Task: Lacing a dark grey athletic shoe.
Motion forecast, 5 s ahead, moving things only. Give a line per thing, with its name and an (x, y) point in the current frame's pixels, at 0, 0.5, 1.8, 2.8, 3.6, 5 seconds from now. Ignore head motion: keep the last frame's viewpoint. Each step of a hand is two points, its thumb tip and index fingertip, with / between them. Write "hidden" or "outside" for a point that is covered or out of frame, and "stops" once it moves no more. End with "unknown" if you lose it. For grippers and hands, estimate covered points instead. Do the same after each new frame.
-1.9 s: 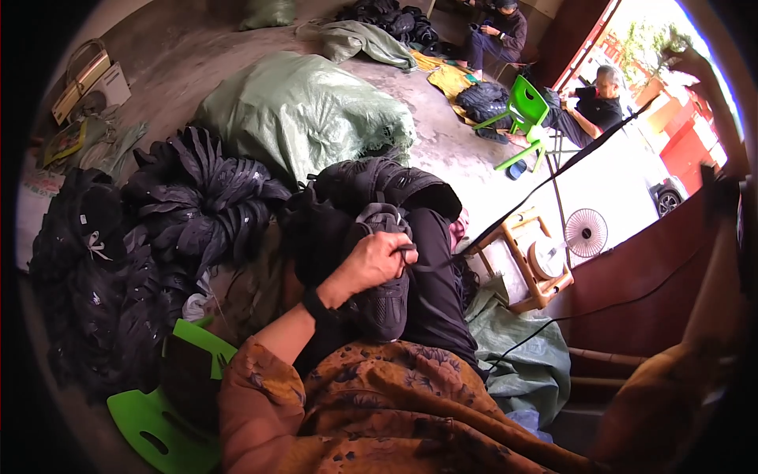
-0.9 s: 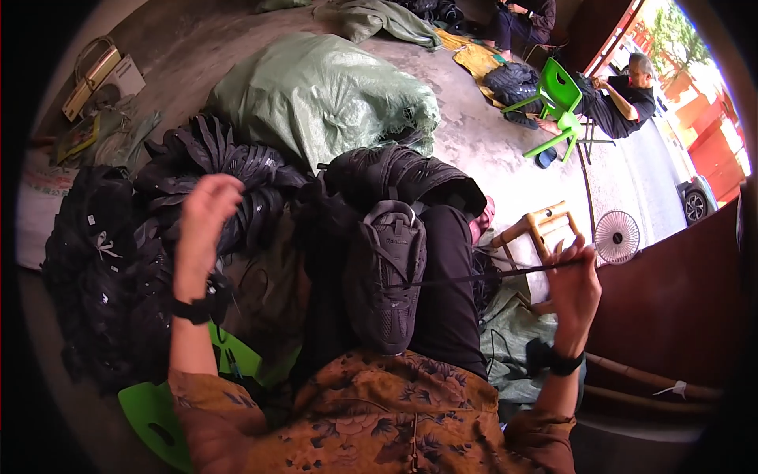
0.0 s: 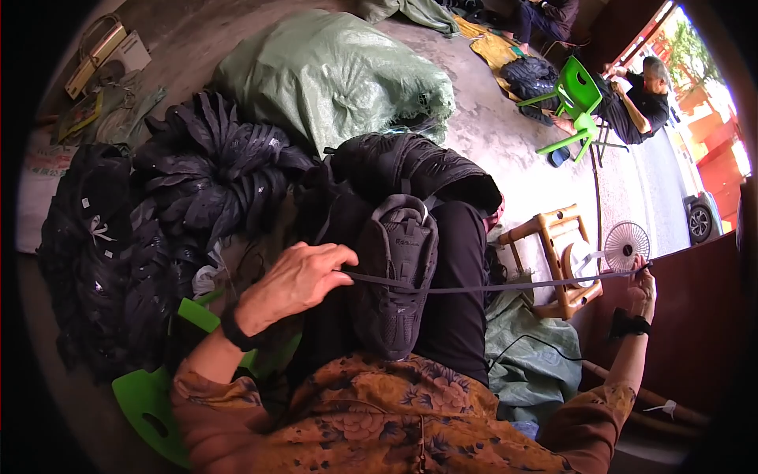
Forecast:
dark grey athletic shoe: (394, 277) (394, 277) (394, 277) (410, 258) (404, 275) (406, 276)
dark grey flat shoelace: (444, 290) (430, 299) (410, 293) (415, 288) hidden (412, 289)
left hand: (347, 274)/(345, 265) (245, 210)/(252, 210) (364, 275)/(363, 270) (381, 286)/(384, 288) (379, 275)/(380, 276) (388, 295)/(392, 287)
right hand: (642, 267)/(640, 258) (655, 284)/(652, 276) (437, 290)/(438, 288) (424, 287)/(436, 295) (436, 293)/(436, 277) (451, 289)/(451, 293)

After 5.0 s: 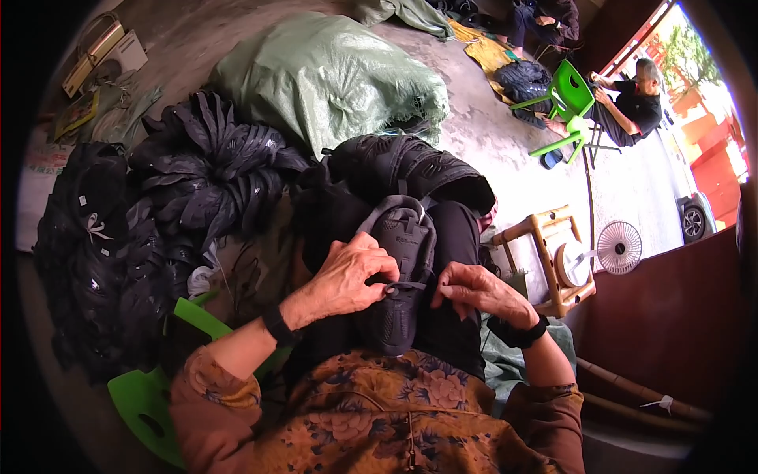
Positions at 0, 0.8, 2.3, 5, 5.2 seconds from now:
dark grey flat shoelace: (406, 286) (457, 272) (420, 256) (395, 272) (367, 274)
left hand: (383, 293)/(387, 284) (394, 295)/(393, 280) (381, 265)/(379, 258) (149, 214)/(151, 208) (102, 252)/(104, 246)
right hand: (444, 285)/(444, 289) (529, 259)/(527, 263) (500, 257)/(497, 258) (524, 245)/(521, 249) (443, 279)/(441, 278)

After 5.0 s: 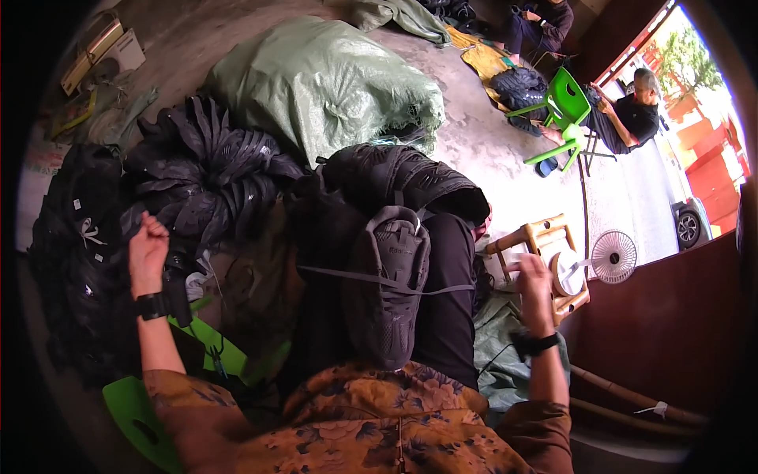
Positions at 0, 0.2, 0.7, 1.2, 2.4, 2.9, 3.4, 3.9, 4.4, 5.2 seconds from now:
dark grey athletic shoe: (387, 287) (387, 287) (387, 287) (392, 287) (401, 288) (405, 286) (401, 290) (407, 291) (392, 286) (390, 290)
dark grey flat shoelace: (391, 283) (363, 284) (400, 288) (396, 290) (426, 315) (501, 274) (440, 278) (456, 283) (404, 283) (453, 245)
left hand: (144, 216)/(146, 211) (97, 253)/(99, 247) (300, 264)/(303, 262) (367, 284)/(363, 279) (381, 308)/(376, 292) (393, 305)/(389, 291) (411, 304)/(409, 292) (414, 294)/(408, 280) (371, 281)/(361, 276) (378, 291)/(383, 268)
right hand: (521, 256)/(518, 261) (438, 291)/(437, 290) (427, 290)/(430, 290) (422, 285)/(428, 290) (420, 293)/(422, 284) (697, 206)/(693, 203) (479, 263)/(473, 270) (480, 260)/(472, 260) (463, 273)/(456, 268) (552, 214)/(543, 204)

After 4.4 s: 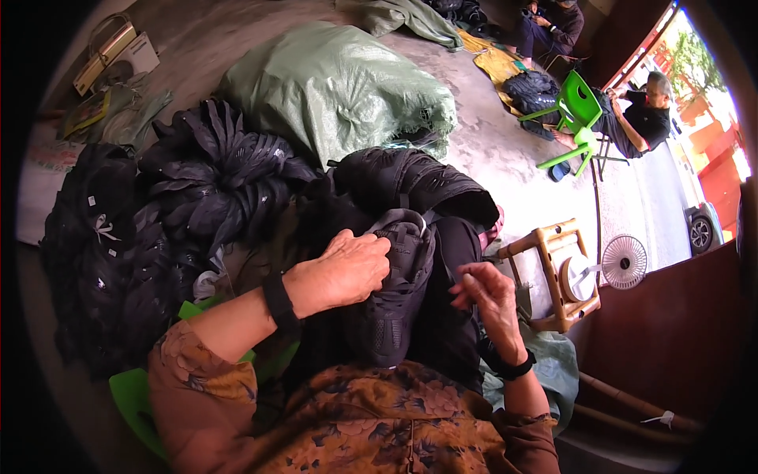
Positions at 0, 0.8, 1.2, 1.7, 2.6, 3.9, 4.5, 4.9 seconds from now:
dark grey athletic shoe: (398, 288) (394, 291) (397, 290) (403, 291) (399, 302) (385, 293) (382, 317) (387, 288)
dark grey flat shoelace: (409, 284) (458, 248) (479, 266) (481, 272) (490, 277) (397, 298) (421, 260) (320, 236)
left hand: (377, 283)/(367, 277) (383, 292)/(388, 270) (371, 283)/(389, 275) (384, 286)/(387, 286) (411, 257)/(424, 239) (417, 260)/(415, 246) (407, 296)/(416, 263) (145, 154)/(163, 128)
right hand: (467, 275)/(460, 270) (557, 217)/(547, 207) (709, 198)/(707, 185) (671, 186)/(665, 178) (639, 230)/(636, 208) (409, 283)/(412, 290) (431, 229)/(424, 258) (442, 248)/(432, 235)

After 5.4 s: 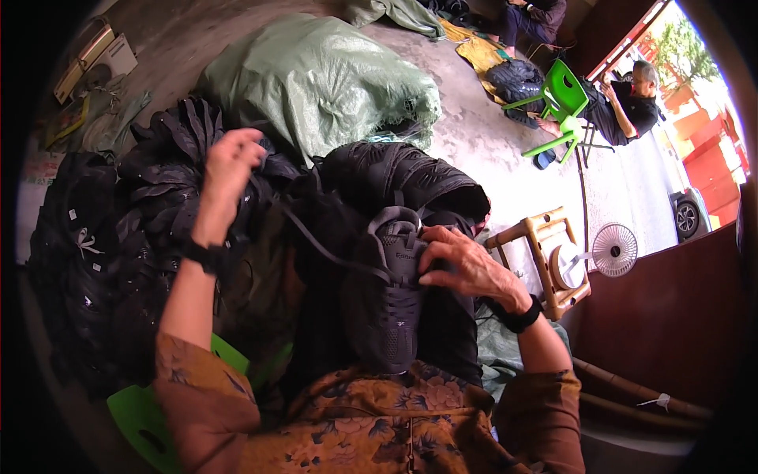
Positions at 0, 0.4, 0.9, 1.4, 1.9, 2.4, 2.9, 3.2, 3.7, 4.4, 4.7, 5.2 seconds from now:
dark grey athletic shoe: (386, 290) (389, 295) (396, 294) (399, 295) (388, 289) (385, 293) (393, 295) (397, 295) (398, 294) (405, 292) (400, 295) (391, 290)
dark grey flat shoelace: (332, 256) (380, 248) (396, 288) (397, 290) (350, 251) (318, 276) (382, 259) (379, 252) (398, 301) (378, 242) (402, 287) (452, 275)
left hand: (254, 145)/(259, 133) (376, 284)/(388, 264) (384, 282)/(387, 271) (386, 284)/(389, 281) (307, 219)/(310, 215) (73, 257)/(73, 243) (385, 278)/(386, 270) (383, 282)/(388, 275) (389, 282)/(389, 280) (395, 289)/(401, 266) (394, 286)/(397, 264) (345, 274)/(346, 243)
right hand: (424, 283)/(424, 267) (427, 298)/(423, 288) (419, 289)/(420, 283) (412, 285)/(414, 278) (421, 253)/(412, 233) (408, 250)/(399, 229) (412, 244)/(399, 233) (413, 248)/(401, 232) (414, 251)/(404, 235) (446, 239)/(441, 226) (409, 290)/(426, 280) (597, 290)/(590, 294)

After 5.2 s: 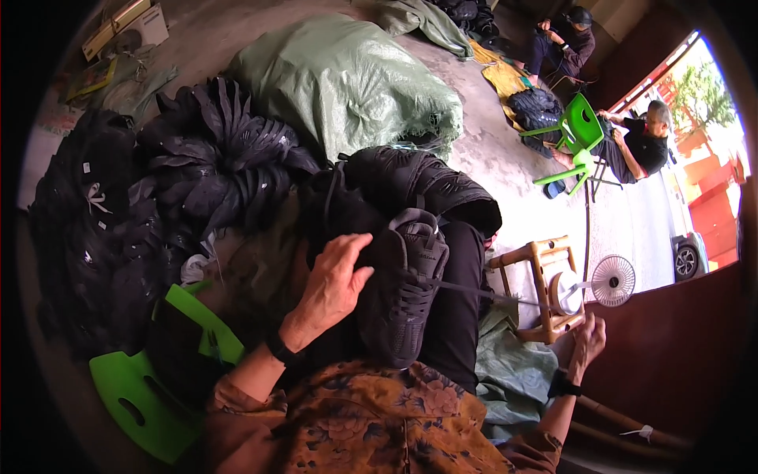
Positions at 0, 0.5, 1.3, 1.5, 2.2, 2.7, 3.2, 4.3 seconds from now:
dark grey flat shoelace: (456, 287) (420, 278) stops
left hand: (362, 266)/(369, 236) (370, 248)/(367, 246) (307, 233)/(314, 233) (248, 200)/(253, 197) (207, 199)/(208, 187) (374, 256)/(375, 252) (371, 285)/(368, 275) (392, 275)/(395, 277)
right hand: (594, 316)/(587, 319) (467, 316)/(439, 313) (517, 274)/(507, 276) (560, 291)/(555, 287) (502, 270)/(498, 274) (460, 279)/(458, 281) (444, 284)/(444, 285) (434, 282)/(437, 288)

